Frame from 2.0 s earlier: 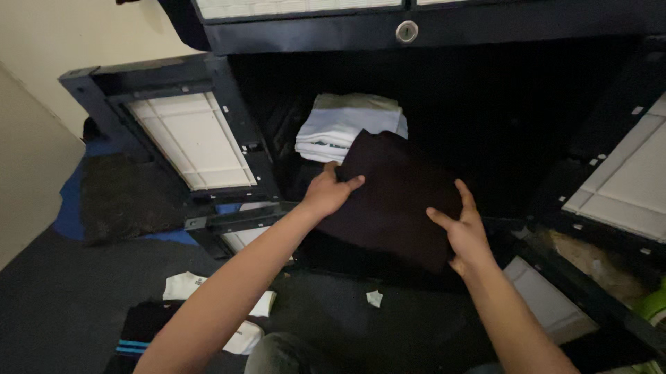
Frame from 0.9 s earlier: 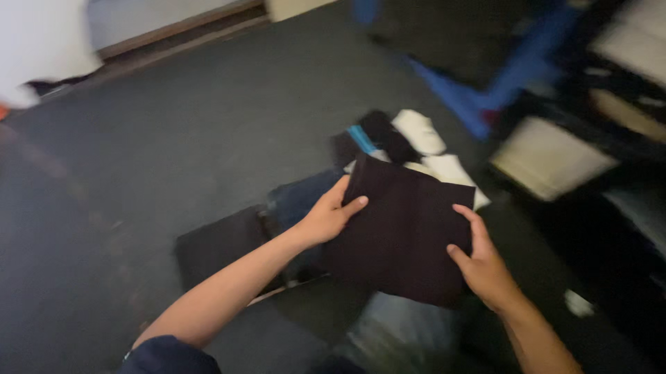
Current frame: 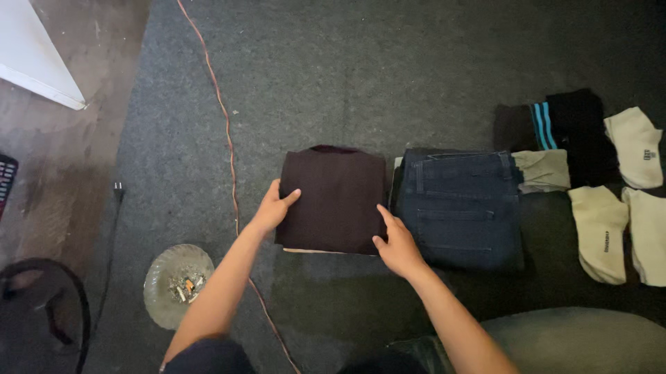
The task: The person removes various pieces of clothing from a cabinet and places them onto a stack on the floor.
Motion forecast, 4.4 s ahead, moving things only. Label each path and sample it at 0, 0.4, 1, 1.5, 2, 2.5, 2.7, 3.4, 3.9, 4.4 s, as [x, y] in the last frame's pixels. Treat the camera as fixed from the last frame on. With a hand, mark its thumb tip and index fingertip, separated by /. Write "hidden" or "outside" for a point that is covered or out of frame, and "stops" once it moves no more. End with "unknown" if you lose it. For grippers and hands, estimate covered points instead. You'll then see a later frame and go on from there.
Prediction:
dark maroon folded shirt: [333, 201] [339, 188] stops
left hand: [298, 191]/[289, 181] [339, 212]/[327, 184] [469, 219]/[482, 182] outside unknown
right hand: [374, 236]/[380, 199] [364, 247]/[365, 217] [589, 288]/[606, 264] outside outside outside outside unknown

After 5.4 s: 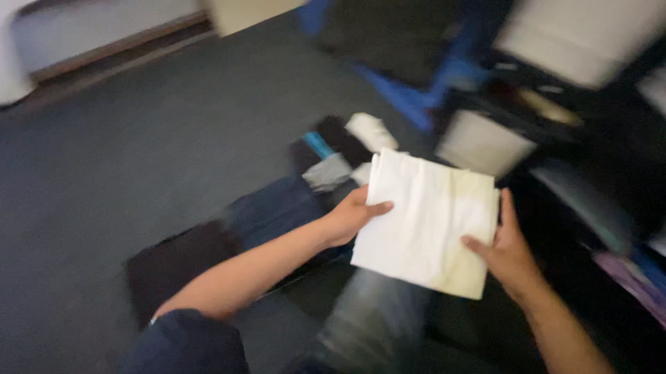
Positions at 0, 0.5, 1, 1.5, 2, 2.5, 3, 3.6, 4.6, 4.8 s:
plain white folded shirt: [429, 223] [228, 272] [176, 298] [164, 276] stops
left hand: [392, 205]/[399, 192] [215, 271]/[212, 256] [172, 320]/[143, 319] [232, 298]/[211, 275] [334, 249]/[330, 224] outside outside outside outside outside/[647, 209]
right hand: [467, 241]/[509, 199] [291, 267]/[289, 226] [248, 308]/[239, 274] [263, 315]/[250, 288] [442, 246]/[442, 222] outside outside outside outside outside

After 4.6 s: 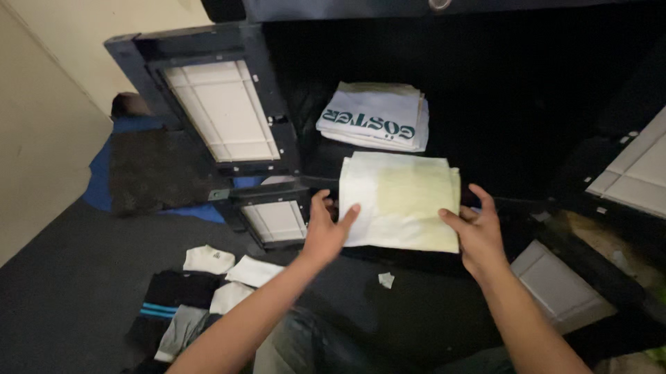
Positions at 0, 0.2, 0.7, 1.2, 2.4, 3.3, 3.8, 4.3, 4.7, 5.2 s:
plain white folded shirt: [400, 202] [404, 212] [391, 269] [218, 371] outside outside stops
white shirt with green lettering: [375, 114] [375, 114] [375, 114] [375, 114] [375, 114] [375, 114] [375, 114] [375, 114] [370, 97] [380, 87]
left hand: [360, 203]/[335, 182] [356, 204]/[363, 205] [342, 253]/[352, 249] outside outside outside [318, 242]/[314, 222] [361, 120]/[372, 98] [360, 115]/[378, 99] [375, 97]/[388, 73]
right hand: [441, 211]/[472, 186] [452, 233]/[472, 214] [410, 266]/[410, 245] [250, 347]/[248, 312] outside [236, 354]/[227, 339] [389, 185]/[385, 175] [426, 139]/[422, 125] [433, 133]/[429, 122] [436, 119]/[440, 111]

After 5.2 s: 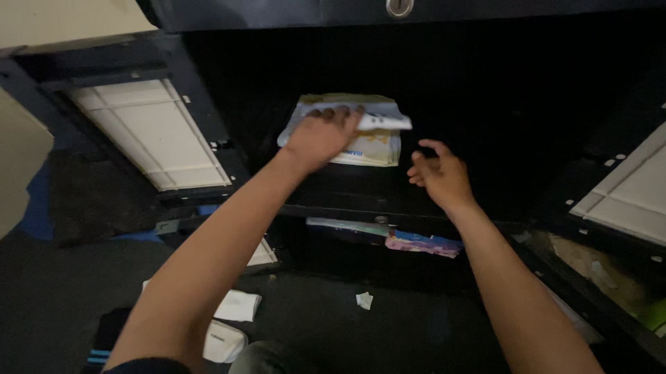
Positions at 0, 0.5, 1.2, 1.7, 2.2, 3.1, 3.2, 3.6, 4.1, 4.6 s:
white shirt with green lettering: [349, 117] [369, 195] [380, 249] [361, 319] outside outside outside outside stops
left hand: [343, 130]/[356, 104] [367, 255]/[379, 226] [310, 250]/[316, 245] [308, 319]/[318, 280] outside outside outside outside outside [311, 225]/[303, 192]
right hand: [415, 154]/[419, 142] [411, 205]/[435, 161] [436, 280]/[460, 246] [404, 328]/[413, 281] outside/[246, 356] outside outside outside [267, 331]/[262, 309] [402, 178]/[400, 159]

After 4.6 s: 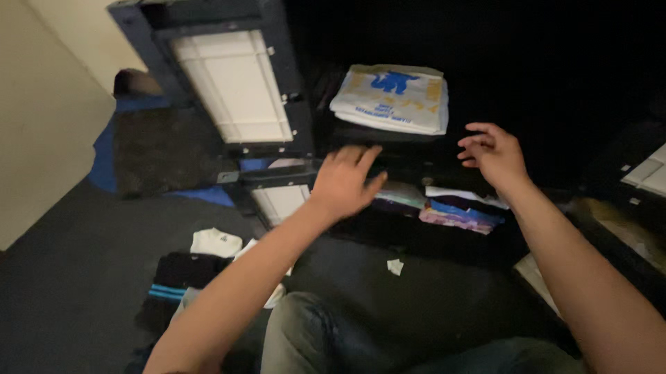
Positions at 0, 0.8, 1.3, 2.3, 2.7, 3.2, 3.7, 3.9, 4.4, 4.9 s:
white shirt with blue Godzilla print: [392, 97] [387, 98] [388, 95] [434, 171] [443, 189] [444, 231] [330, 324] [260, 357] outside outside
left hand: [383, 177]/[378, 146] [384, 122]/[390, 111] [391, 112]/[396, 102] [392, 161]/[370, 141] [388, 178]/[361, 162] [389, 213]/[398, 207] [282, 324]/[288, 298] outside/[206, 345] outside outside
right hand: [469, 143]/[468, 125] [477, 124]/[473, 116] [480, 126]/[475, 117] [479, 164]/[499, 137] [488, 201]/[518, 181] [487, 253]/[483, 237] [366, 311]/[361, 290] [300, 333]/[294, 312] outside outside

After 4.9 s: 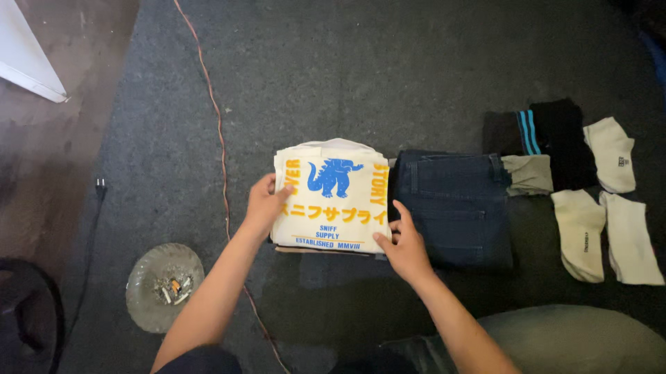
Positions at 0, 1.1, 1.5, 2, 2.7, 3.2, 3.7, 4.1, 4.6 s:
white shirt with blue Godzilla print: [331, 198] [352, 186] [352, 186] hidden hidden hidden hidden hidden hidden
left hand: [292, 186]/[290, 177] [336, 204]/[328, 173] [449, 244]/[456, 205] outside outside outside outside outside outside
right hand: [376, 236]/[395, 203] [370, 254]/[381, 215] [649, 341]/outside outside outside outside unknown

